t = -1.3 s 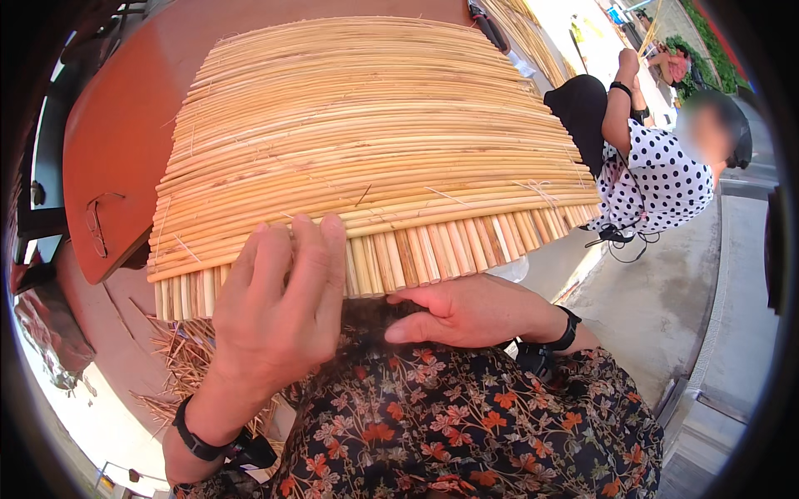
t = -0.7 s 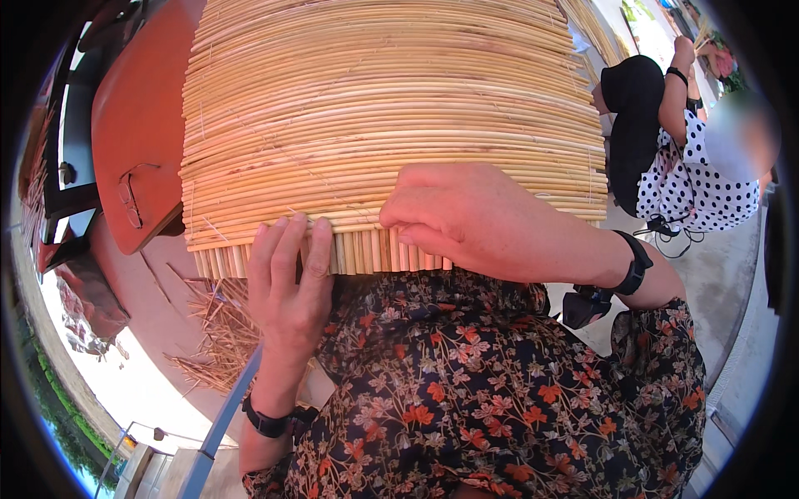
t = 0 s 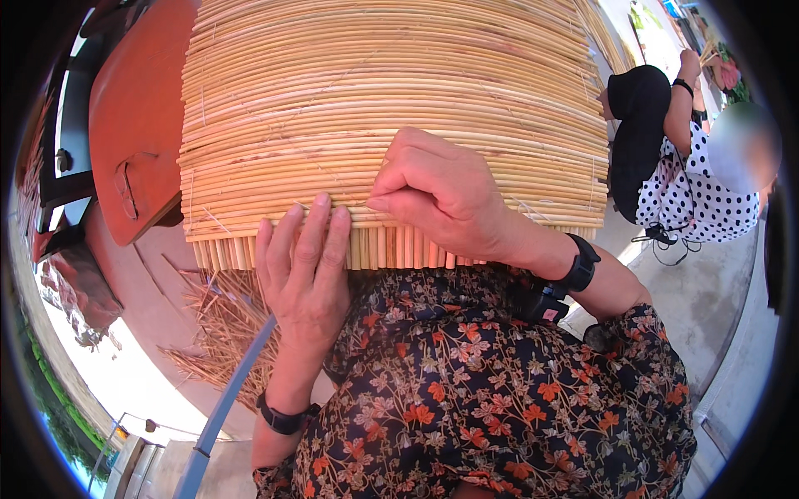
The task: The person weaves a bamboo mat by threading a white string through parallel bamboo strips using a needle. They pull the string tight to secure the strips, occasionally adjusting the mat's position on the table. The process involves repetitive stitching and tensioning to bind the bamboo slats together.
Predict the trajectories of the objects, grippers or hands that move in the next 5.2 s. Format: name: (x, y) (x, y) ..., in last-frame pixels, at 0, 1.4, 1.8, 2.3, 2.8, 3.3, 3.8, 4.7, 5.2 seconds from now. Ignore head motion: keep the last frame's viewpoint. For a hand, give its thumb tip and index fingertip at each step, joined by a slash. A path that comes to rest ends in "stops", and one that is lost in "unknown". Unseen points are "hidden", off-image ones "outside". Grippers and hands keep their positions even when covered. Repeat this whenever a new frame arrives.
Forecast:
bamboo mat: (387, 119) (373, 117) (373, 125) (348, 132) (345, 139) (343, 144) (338, 148) stops
metal sewing needle: (371, 203) (358, 168) (347, 191) (349, 203) (352, 204) (347, 212) (349, 205) (355, 207) (358, 207)
white string: hidden (353, 195) hidden hidden hidden (343, 220) (345, 212) (350, 215) (352, 216)
left hand: (326, 247)/(341, 210) (320, 231)/(345, 212) (342, 209)/(314, 182) (336, 218)/(306, 196) (336, 222)/(301, 194) (337, 221)/(299, 199) (339, 225)/(301, 200) (343, 229)/(303, 204) (346, 231)/(303, 206)
right hand: (385, 200)/(386, 194) (367, 176)/(363, 173) (383, 182)/(368, 177) (376, 196)/(372, 193) (372, 196)/(383, 187) (374, 195)/(360, 198) (367, 181)/(358, 187) (371, 185)/(366, 187) (373, 190)/(368, 197)

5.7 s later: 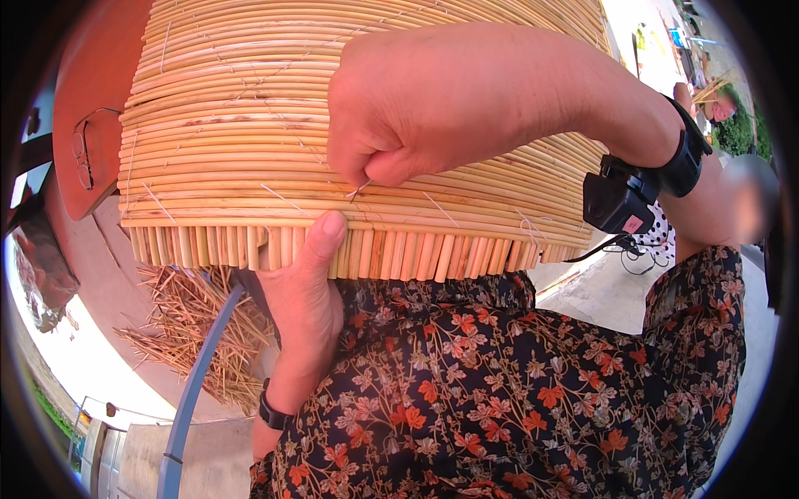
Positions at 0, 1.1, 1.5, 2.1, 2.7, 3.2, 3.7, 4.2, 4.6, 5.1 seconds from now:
bamboo mat: (322, 112) (281, 62) (460, 62) hidden hidden hidden hidden hidden hidden hidden
metal sewing needle: (361, 188) (386, 102) (416, 16) hidden hidden hidden hidden hidden hidden hidden
left hand: (339, 213)/(280, 177) (316, 250)/(295, 229) (242, 187)/(221, 46) unknown
right hand: (386, 173)/(391, 161) (359, 178)/(365, 152) outside/(411, 23) unknown

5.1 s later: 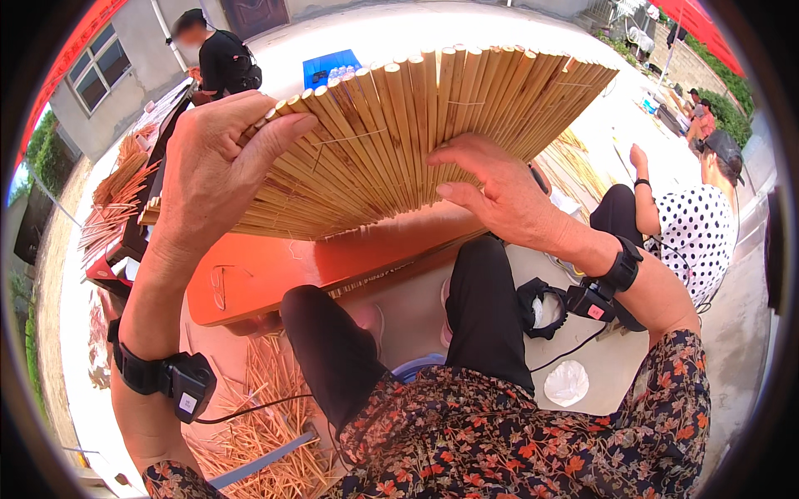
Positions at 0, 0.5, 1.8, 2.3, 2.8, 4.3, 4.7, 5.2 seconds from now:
bamboo mat: (387, 143) (353, 126) (487, 295) (497, 297) (498, 295) (227, 191) (221, 226) (263, 240)
metal sewing needle: hidden (334, 177) hidden hidden hidden (261, 203) (242, 228) (275, 260)
white string: hidden hidden (474, 340) (464, 350) (463, 349) (226, 255) (217, 284) (253, 289)
left hand: (304, 126)/(282, 126) (289, 201)/(279, 193) (476, 380)/(460, 350) (457, 372)/(460, 352) (473, 376)/(462, 348) (152, 294)/(182, 276) (161, 326)/(177, 301) (200, 323)/(227, 302)
right hand: (450, 182)/(440, 159) (358, 167)/(337, 174) (506, 354)/(494, 356) (529, 355)/(515, 356) (527, 351)/(511, 350) (250, 223)/(258, 224) (229, 248)/(234, 249) (272, 271)/(279, 272)

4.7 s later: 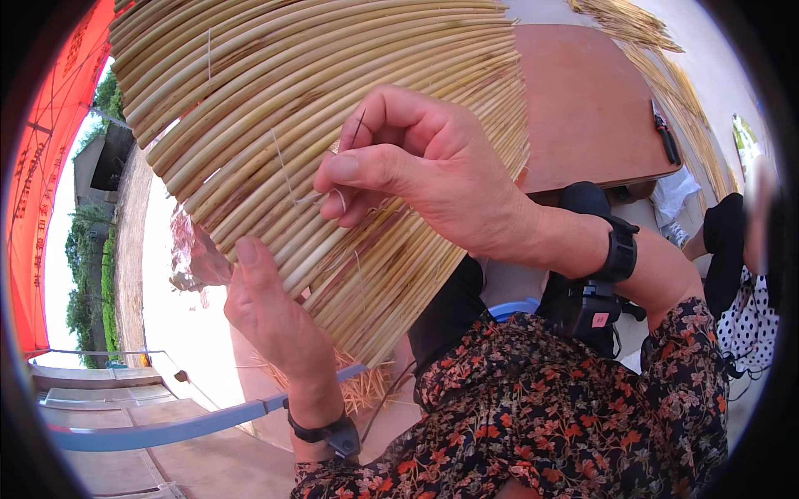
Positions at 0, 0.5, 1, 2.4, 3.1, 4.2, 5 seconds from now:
bamboo mat: (325, 131) (372, 150) (424, 144) (479, 184) stops
metal sewing needle: (356, 135) (387, 173) (398, 188) (459, 188) (537, 212) (501, 263) (500, 266)
white string: (318, 197) (356, 202) (390, 212) (453, 225) hidden hidden (490, 276)
left hand: (243, 240)/(263, 211) (288, 234)/(321, 212) (355, 249)/(381, 232) (438, 240)/(432, 239) (492, 218)/(492, 220) (488, 285)/(491, 275) (491, 281)/(491, 278)
right hand: (338, 156)/(343, 158) (382, 185)/(389, 186) (399, 194)/(406, 197) (463, 180)/(466, 184) (543, 208)/(542, 212) (515, 253)/(518, 248) (510, 256)/(513, 251)

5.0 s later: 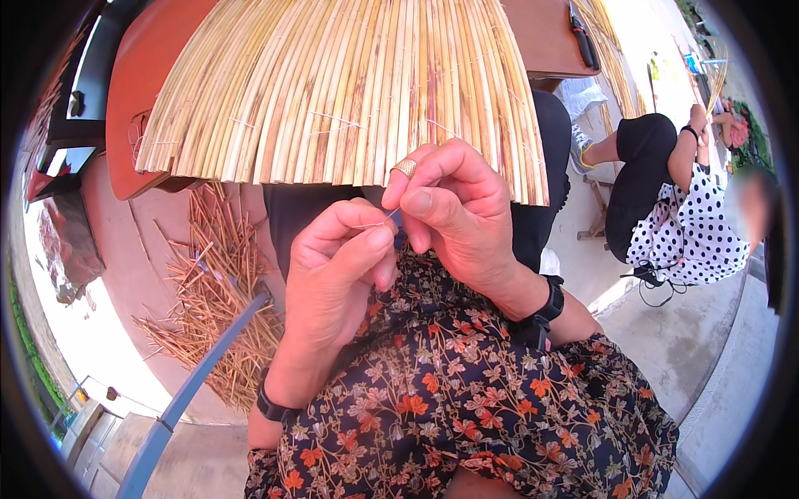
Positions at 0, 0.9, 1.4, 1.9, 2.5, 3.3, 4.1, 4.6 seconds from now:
metal sewing needle: (397, 211) (402, 230) (381, 225) (387, 258) (386, 229) (390, 227) (379, 242) (376, 241)
white string: (381, 225) (377, 241) (366, 239) (370, 272) (372, 257) (373, 264) (369, 258) (367, 258)
left hand: (383, 230)/(382, 224) (328, 212)/(331, 218) (368, 254)/(369, 227) (327, 221)/(327, 233) (361, 248)/(371, 243) (361, 260)/(360, 260) (351, 253)/(348, 250) (353, 254)/(353, 253)
right hand: (411, 194)/(415, 185) (419, 197)/(421, 189) (393, 208)/(400, 201) (390, 226)/(389, 218) (399, 202)/(389, 201) (389, 220)/(384, 222) (392, 214)/(379, 219) (387, 220)/(380, 220)

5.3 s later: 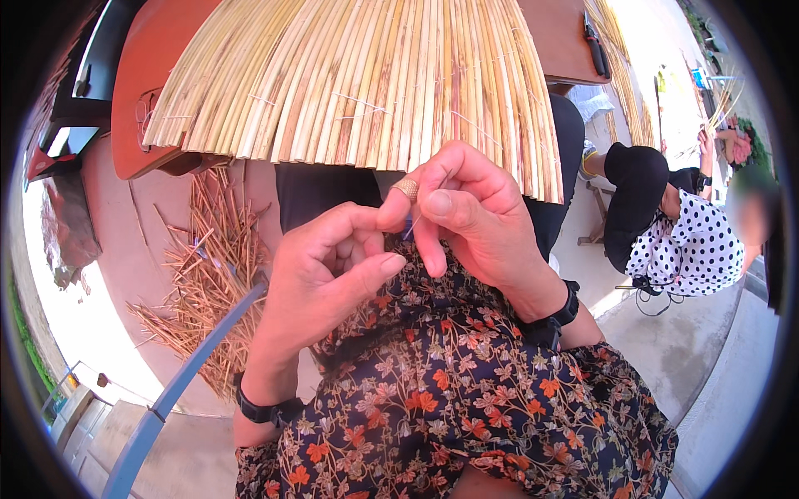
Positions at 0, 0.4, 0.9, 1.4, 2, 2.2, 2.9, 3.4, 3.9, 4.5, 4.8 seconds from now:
bamboo mat: (368, 72) (317, 63) (363, 30) hidden (434, 12) outside (403, 18) (396, 17) (389, 17) stops
metal sewing needle: (428, 203) (410, 233) (421, 243) hidden hidden hidden hidden hidden hidden hidden hidden
left hand: (395, 250)/(394, 235) (263, 146)/(288, 143) (253, 104)/(264, 89) unknown
right hand: (430, 192)/(422, 195) (416, 232)/(414, 236) (412, 248)/(408, 255) (416, 253)/(411, 259) (428, 251)/(419, 256) (420, 252)/(413, 257) (355, 220)/(352, 208) (359, 212)/(362, 207) (417, 107)/(425, 100) (488, 56)/(492, 60) (508, 58)/(511, 66)

